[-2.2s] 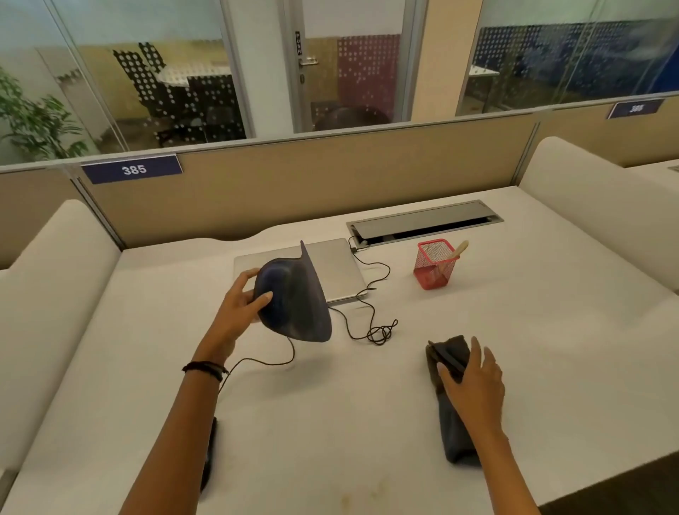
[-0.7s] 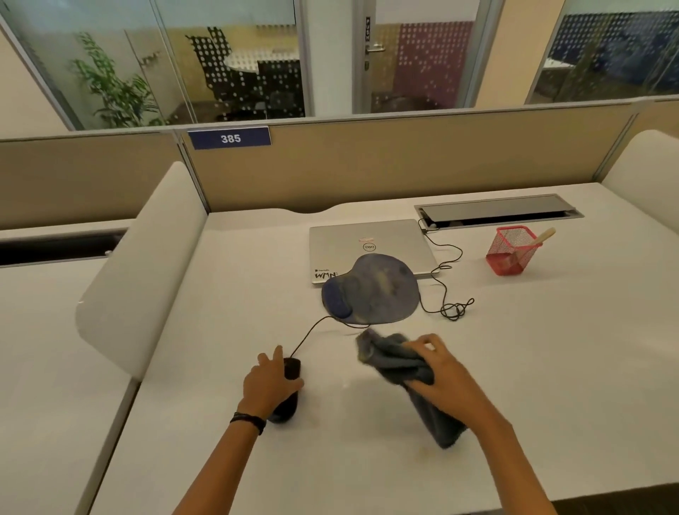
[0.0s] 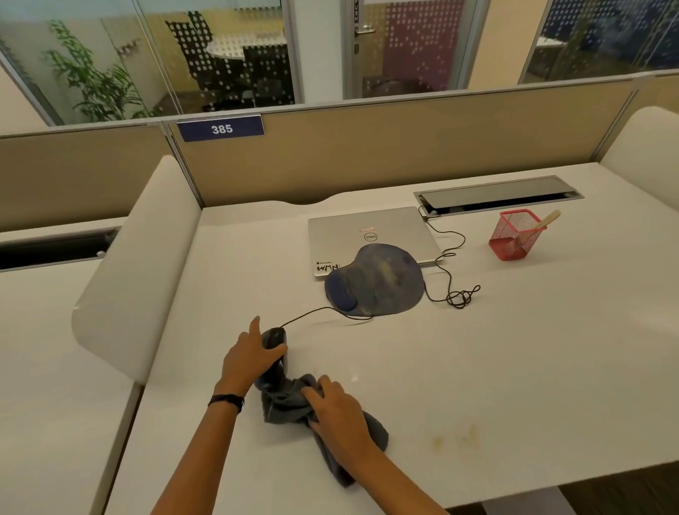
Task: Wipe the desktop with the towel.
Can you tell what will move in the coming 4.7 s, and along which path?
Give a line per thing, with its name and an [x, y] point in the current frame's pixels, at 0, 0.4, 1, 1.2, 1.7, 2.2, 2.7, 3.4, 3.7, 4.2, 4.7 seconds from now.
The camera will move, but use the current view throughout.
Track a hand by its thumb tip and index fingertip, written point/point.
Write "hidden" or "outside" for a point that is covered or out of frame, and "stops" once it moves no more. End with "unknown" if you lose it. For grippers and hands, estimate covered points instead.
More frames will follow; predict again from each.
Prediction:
dark gray towel: [324, 423] [378, 387] [560, 420] [621, 450] [546, 421] [411, 447] [506, 414] [676, 467] [678, 464] [655, 390] [643, 316]
black wired mouse: [271, 359] [279, 379] [282, 386] stops
left hand: [285, 345]/[257, 317] [295, 364]/[267, 332] [313, 372]/[294, 332] [337, 356]/[322, 320] [401, 350]/[399, 330] [393, 343]/[393, 322] [395, 349]/[392, 322] [397, 347]/[394, 323] [406, 339]/[402, 320] [519, 326]/[526, 321] outside/[677, 286]
right hand: [305, 458]/[303, 417] [371, 366]/[375, 345] [569, 403]/[578, 397] [633, 435]/[649, 435] [549, 407]/[554, 390] [412, 425]/[411, 407] [518, 406]/[516, 389] outside outside [669, 380]/outside [649, 311]/outside

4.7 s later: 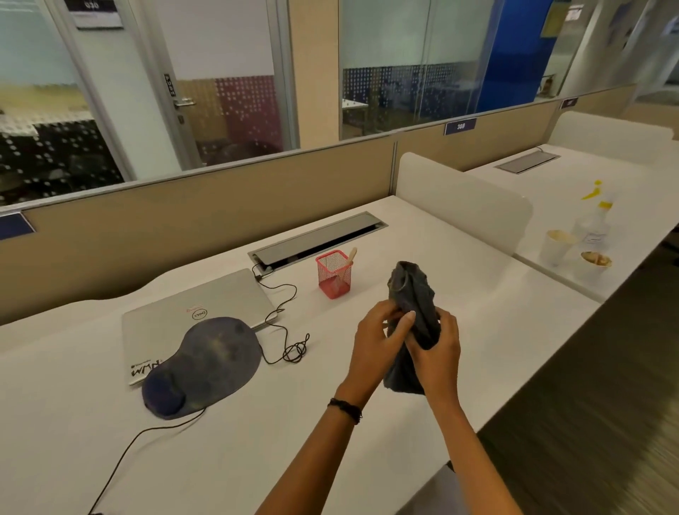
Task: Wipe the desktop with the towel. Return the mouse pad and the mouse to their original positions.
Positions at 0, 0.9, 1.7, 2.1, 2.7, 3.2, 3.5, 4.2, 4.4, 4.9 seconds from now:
blue-gray mouse pad: [204, 366] [204, 366] [204, 366] [204, 366] [204, 366] [204, 366] [204, 366] [206, 362] [206, 361] [214, 381]
dark gray towel: [412, 325] [417, 304] [437, 323] [425, 352] [425, 346] stops
left hand: [409, 312]/[409, 300] [409, 271]/[410, 263] [400, 298]/[403, 302] [382, 328]/[383, 330] [305, 345]/[309, 339] [190, 391]/[188, 383] [162, 397]/[149, 391] [143, 389]/[137, 382] [144, 381]/[141, 375] [142, 400]/[140, 391]
right hand: [402, 325]/[422, 305] [430, 302]/[433, 295] [463, 297]/[470, 283] [436, 314]/[441, 299] [400, 307]/[396, 299] [302, 345]/[292, 341] [270, 346]/[265, 341] [254, 330]/[249, 326] [252, 331]/[246, 326] [264, 349]/[258, 339]

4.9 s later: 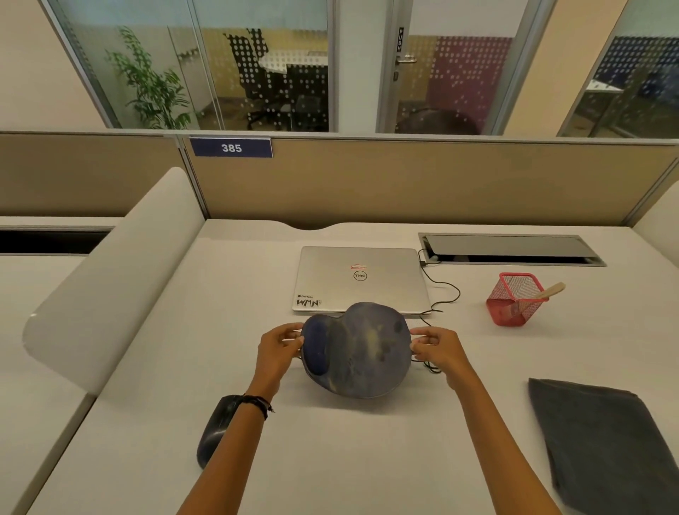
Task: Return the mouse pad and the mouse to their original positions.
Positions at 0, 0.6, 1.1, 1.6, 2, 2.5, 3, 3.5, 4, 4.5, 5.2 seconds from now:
blue-gray mouse pad: [358, 350] [361, 400] [362, 432] [360, 443] stops
black wired mouse: [220, 430] [220, 430] [220, 430] [220, 430] [220, 430] [220, 430] [225, 430] [225, 428] [280, 434] [355, 437] [370, 441]
left hand: [302, 335]/[302, 325] [298, 381]/[300, 369] [293, 418]/[297, 403] [302, 418]/[299, 395] [322, 434]/[318, 402] [259, 418]/[250, 391] [248, 427]/[229, 400] [249, 425]/[222, 395] [305, 430]/[283, 391] [373, 430]/[357, 394] [388, 420]/[363, 386]
right hand: [413, 348]/[410, 335] [424, 400]/[418, 382] [431, 438]/[422, 421] [422, 428]/[421, 411] [406, 421]/[400, 410] [409, 419]/[400, 407] stops

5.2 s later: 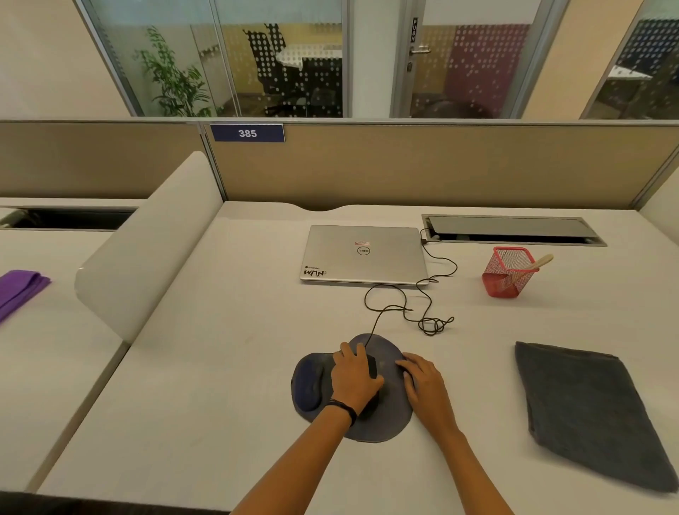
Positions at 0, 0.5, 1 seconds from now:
left hand: [380, 369]/[360, 341] [362, 368]/[354, 343] [331, 399]/[327, 356]

